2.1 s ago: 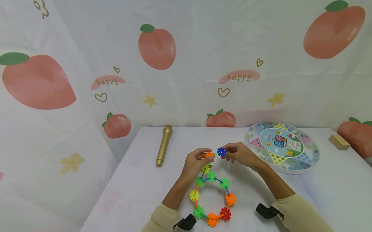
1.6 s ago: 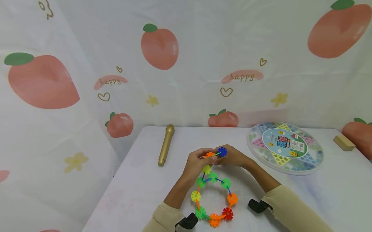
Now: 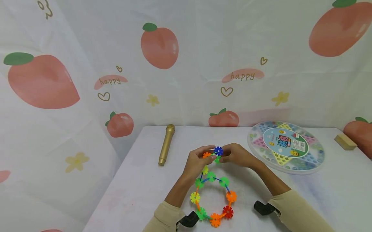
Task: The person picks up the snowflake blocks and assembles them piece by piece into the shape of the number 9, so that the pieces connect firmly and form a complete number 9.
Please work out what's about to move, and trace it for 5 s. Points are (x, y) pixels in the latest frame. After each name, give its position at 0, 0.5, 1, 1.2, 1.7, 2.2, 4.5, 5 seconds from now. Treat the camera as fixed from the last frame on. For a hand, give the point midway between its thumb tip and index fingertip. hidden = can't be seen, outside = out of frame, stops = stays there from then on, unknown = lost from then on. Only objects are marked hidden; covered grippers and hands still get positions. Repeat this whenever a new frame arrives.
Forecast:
green snowflake block: (218, 159) (227, 149) (226, 147) (226, 148) (226, 148) (225, 149) (221, 148) (221, 148)
right hand: (217, 160) (226, 150) (227, 148) (226, 148) (226, 150) (224, 150) (208, 156) (217, 158)

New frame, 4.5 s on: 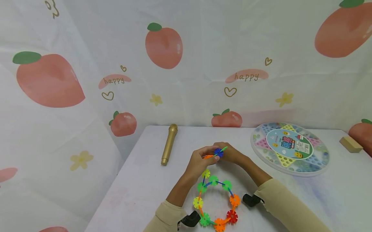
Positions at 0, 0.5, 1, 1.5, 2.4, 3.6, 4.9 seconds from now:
right hand: (211, 156) (220, 158) (229, 149) (230, 145) (231, 144) (229, 142) unknown

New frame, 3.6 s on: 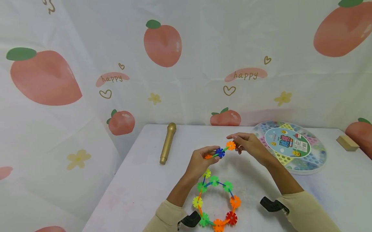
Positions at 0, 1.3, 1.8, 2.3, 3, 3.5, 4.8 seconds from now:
white snowflake block: hidden hidden hidden hidden (233, 153) (237, 146) (235, 145)

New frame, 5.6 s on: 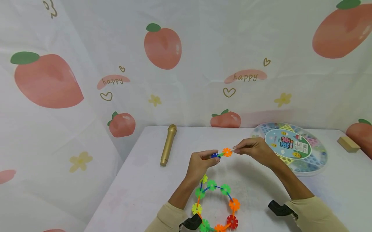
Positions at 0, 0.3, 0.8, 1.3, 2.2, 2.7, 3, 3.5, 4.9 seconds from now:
multicolored snowflake block ring with tail: (214, 200) (215, 199) (213, 199) (213, 199) (212, 199) (213, 200) (214, 201) (215, 200) (222, 155)
orange snowflake block: (227, 152) (227, 152) (225, 150) (224, 150) (226, 154) (225, 154) (225, 154) (225, 153) (230, 167)
left hand: (218, 156) (218, 155) (215, 155) (212, 155) (211, 158) (211, 161) stops
right hand: (235, 151) (234, 150) (234, 149) (231, 170) (224, 197) (228, 198) (230, 198) (229, 195) (234, 161)

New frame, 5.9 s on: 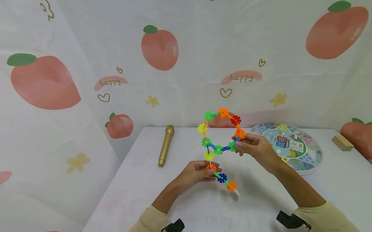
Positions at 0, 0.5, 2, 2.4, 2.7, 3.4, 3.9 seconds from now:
multicolored snowflake block ring with tail: (220, 138) (220, 143) (215, 150) (214, 150) (216, 152) (217, 155) (220, 156)
blue snowflake block: (222, 178) (223, 184) (218, 185) (216, 185) (214, 187) (211, 192) (218, 189)
green snowflake block: (227, 182) (229, 189) (221, 192) (217, 191) (213, 193) (207, 197) (213, 194)
orange snowflake block: (232, 186) (234, 196) (223, 200) (218, 199) (211, 200) (204, 203) (208, 199)
white snowflake block: (237, 192) (240, 202) (225, 209) (217, 206) (209, 206) (199, 207) (202, 204)
left hand: (216, 170) (213, 167) (207, 154) (208, 151) (213, 154) (221, 162) (219, 168)
right hand: (234, 142) (233, 146) (226, 156) (226, 154) (227, 145) (224, 146) (230, 146)

